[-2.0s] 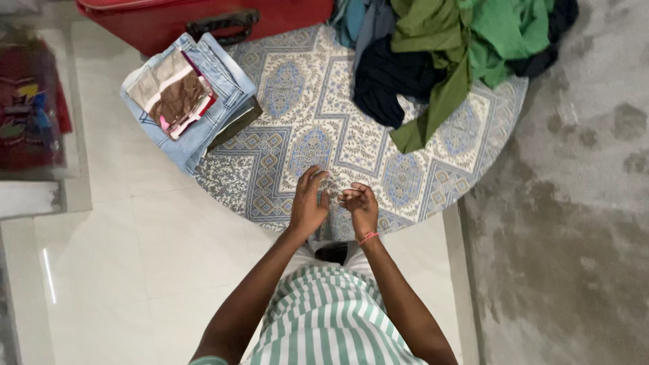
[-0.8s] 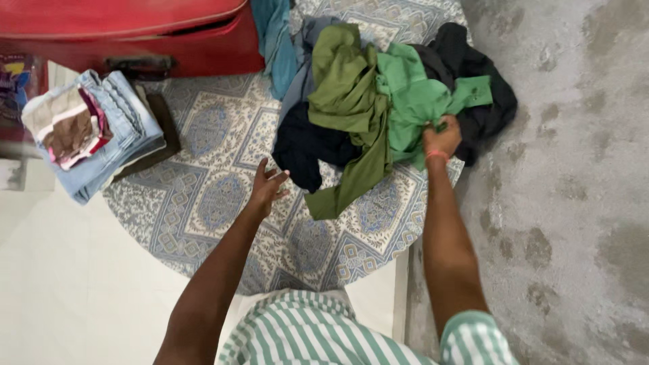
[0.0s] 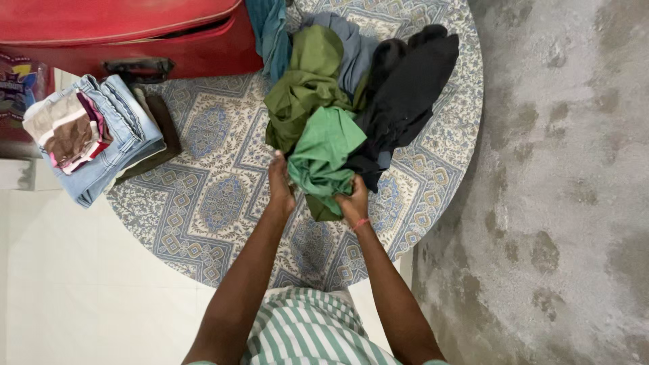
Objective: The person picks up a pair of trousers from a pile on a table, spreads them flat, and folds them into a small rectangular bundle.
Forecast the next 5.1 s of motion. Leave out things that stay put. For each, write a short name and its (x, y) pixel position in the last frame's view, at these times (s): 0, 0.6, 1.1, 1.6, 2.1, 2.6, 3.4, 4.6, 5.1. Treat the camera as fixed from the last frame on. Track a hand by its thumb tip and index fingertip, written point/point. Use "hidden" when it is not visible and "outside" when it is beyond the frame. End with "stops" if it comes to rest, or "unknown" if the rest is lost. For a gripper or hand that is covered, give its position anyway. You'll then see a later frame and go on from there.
blue-grey trousers: (348, 46) (348, 46) (348, 46) (348, 46) (306, 54) (308, 50) (276, 211) stops
bright green garment: (327, 152) (329, 149) (368, 152) (370, 173) (351, 159) (352, 153) (361, 110) stops
olive green garment: (304, 89) (308, 86) (418, 55) (418, 84) (424, 72) (434, 67) (251, 149) stops
dark navy garment: hidden hidden (356, 61) (357, 85) (362, 86) (385, 73) (296, 59) (296, 59) hidden
black garment: (406, 91) (404, 91) (423, 89) (443, 86) (446, 72) (457, 67) (367, 161) stops
left hand: (280, 154)/(279, 156) (305, 135)/(298, 120) (383, 134)/(384, 96) (375, 146)/(386, 116) (298, 111)/(263, 90) (318, 84)/(316, 95) (200, 199)/(215, 183) (212, 242)/(197, 217) (232, 239)/(214, 223)
right hand: (334, 194)/(341, 176) (342, 183)/(372, 140) (379, 134)/(364, 125) (361, 168)/(399, 167) (359, 139)/(394, 137) (370, 124)/(368, 120) (278, 224)/(281, 188) (294, 238)/(296, 229) (291, 241)/(290, 237)

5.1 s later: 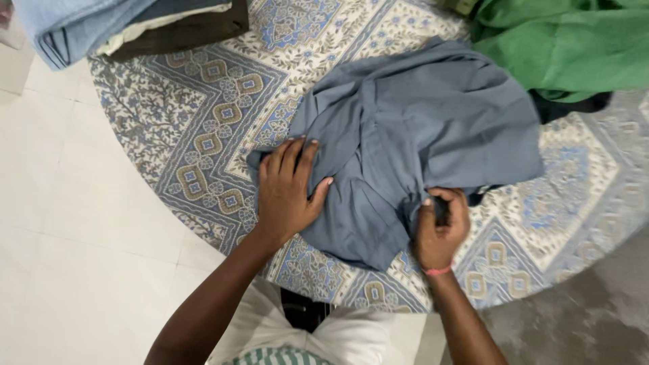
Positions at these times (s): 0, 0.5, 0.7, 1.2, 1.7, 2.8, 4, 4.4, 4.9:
blue-grey trousers: (406, 147) (390, 191) (386, 197) (365, 284) (356, 238) (321, 233) (280, 238) outside (279, 272)
left hand: (329, 178)/(312, 140) (323, 187)/(310, 155) (306, 175)/(300, 150) (243, 224)/(188, 198) (358, 302)/(355, 270) (241, 233)/(242, 212) (289, 270)/(306, 248) (172, 299)/(151, 295) (217, 310)/(212, 291)
right hand: (429, 201)/(431, 193) (387, 221)/(418, 193) (386, 213)/(410, 190) (494, 238)/(583, 230) (451, 244)/(463, 217) unknown

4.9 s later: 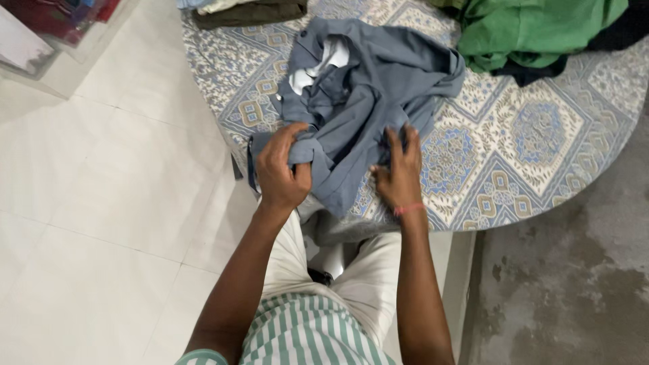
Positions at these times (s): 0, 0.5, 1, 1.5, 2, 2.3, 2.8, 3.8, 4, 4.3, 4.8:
blue-grey trousers: (360, 106) (394, 119) (393, 124) (386, 119) (386, 116) (403, 131) (401, 133) (346, 108) (343, 142) (368, 149) (361, 155)
left hand: (299, 151)/(304, 125) (319, 181)/(330, 152) (370, 203)/(367, 170) (293, 131)/(286, 136) (276, 140)/(249, 113) (311, 219)/(317, 162) (264, 155)/(272, 148) (467, 137)/(476, 126) (436, 168)/(444, 156) (363, 162)/(356, 140) (323, 142)/(305, 132)
right hand: (375, 170)/(388, 134) (547, 120)/(554, 110) (490, 169)/(495, 141) (363, 222)/(367, 179) (410, 194)/(409, 188) (439, 185)/(450, 175) (432, 191)/(468, 167) (343, 131)/(342, 108) (354, 154)/(353, 131) (373, 159)/(376, 136) (404, 165)/(409, 137)

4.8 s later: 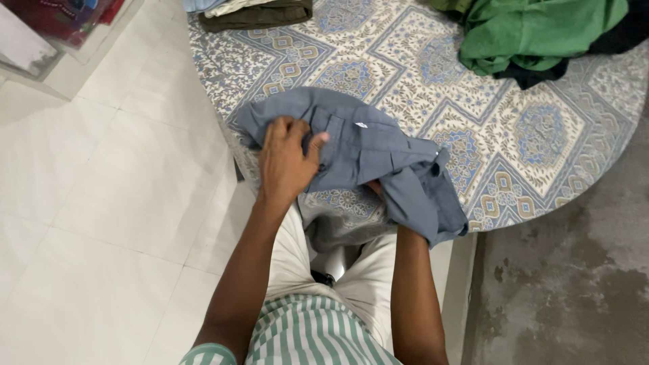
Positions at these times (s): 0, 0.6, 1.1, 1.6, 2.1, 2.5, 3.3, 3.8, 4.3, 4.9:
blue-grey trousers: (360, 152) (367, 152) (400, 138) (456, 149) (458, 137) (434, 146) (427, 141) (411, 137) (413, 140) (412, 143)
left hand: (323, 140)/(305, 130) (323, 45)/(317, 41) unknown
right hand: (402, 160)/(406, 134) (391, 225)/(391, 192) (503, 224)/(505, 202) (540, 200)/(561, 191) (472, 217)/(513, 214) (343, 205)/(359, 159) (382, 163)/(379, 139) (396, 160)/(400, 143) (405, 160)/(398, 148) (387, 166)/(382, 159)

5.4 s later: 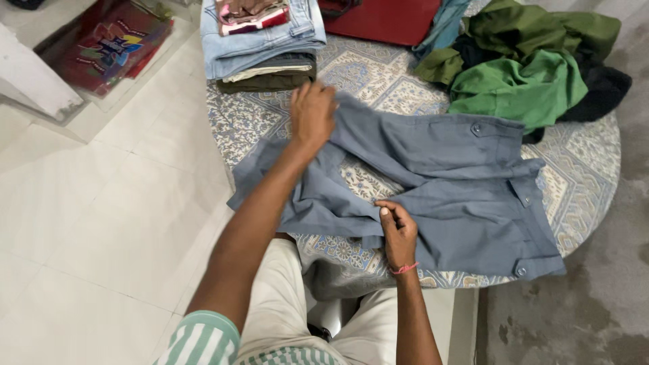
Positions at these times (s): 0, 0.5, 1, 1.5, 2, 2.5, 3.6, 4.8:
blue-grey trousers: (416, 182) (412, 193) (404, 186) (399, 196) (400, 195) (394, 183) (392, 181) (374, 172)
left hand: (338, 111)/(333, 96) (350, 202)/(365, 190) (328, 147)/(329, 138) (295, 119)/(301, 117) (299, 154)/(317, 145) (248, 106)/(249, 92) (274, 72)/(275, 53) (196, 142)/(162, 147)
right hand: (382, 211)/(376, 205) (395, 209)/(404, 199) (347, 187)/(362, 163) (371, 188)/(363, 164) (374, 181)/(371, 171) (374, 177)/(378, 161) (383, 174)/(384, 172) (375, 175)/(376, 170)

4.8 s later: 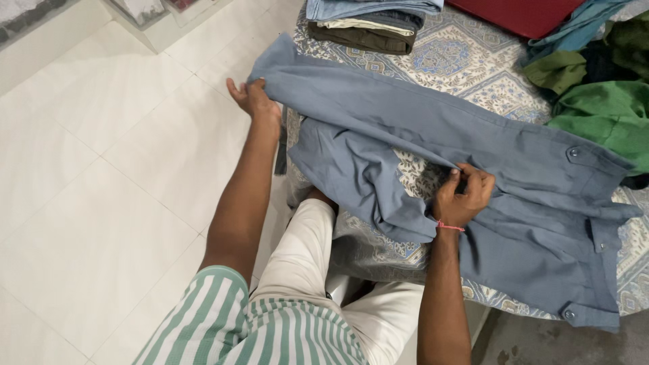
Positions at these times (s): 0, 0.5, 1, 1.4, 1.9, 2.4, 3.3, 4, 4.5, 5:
blue-grey trousers: (451, 167) (452, 179) (465, 189) (470, 194) (470, 195) (464, 191) (472, 185) (462, 202) (472, 203) (462, 192)
left hand: (264, 82)/(229, 79) (277, 110)/(270, 88) (305, 148)/(304, 141) (318, 155)/(303, 143) (241, 126)/(244, 125) (194, 102)/(206, 87) (221, 73)/(212, 51) (209, 132)/(220, 121) (314, 164)/(316, 150) (437, 201)/(435, 185)
right hand: (455, 172)/(458, 167) (450, 176)/(459, 167) (445, 212)/(439, 214) (443, 206)/(431, 204) (450, 216)/(434, 201) (467, 230)/(467, 214) (524, 215)/(528, 213) (478, 276)/(481, 272) (474, 278)/(478, 272) (486, 220)/(495, 203)

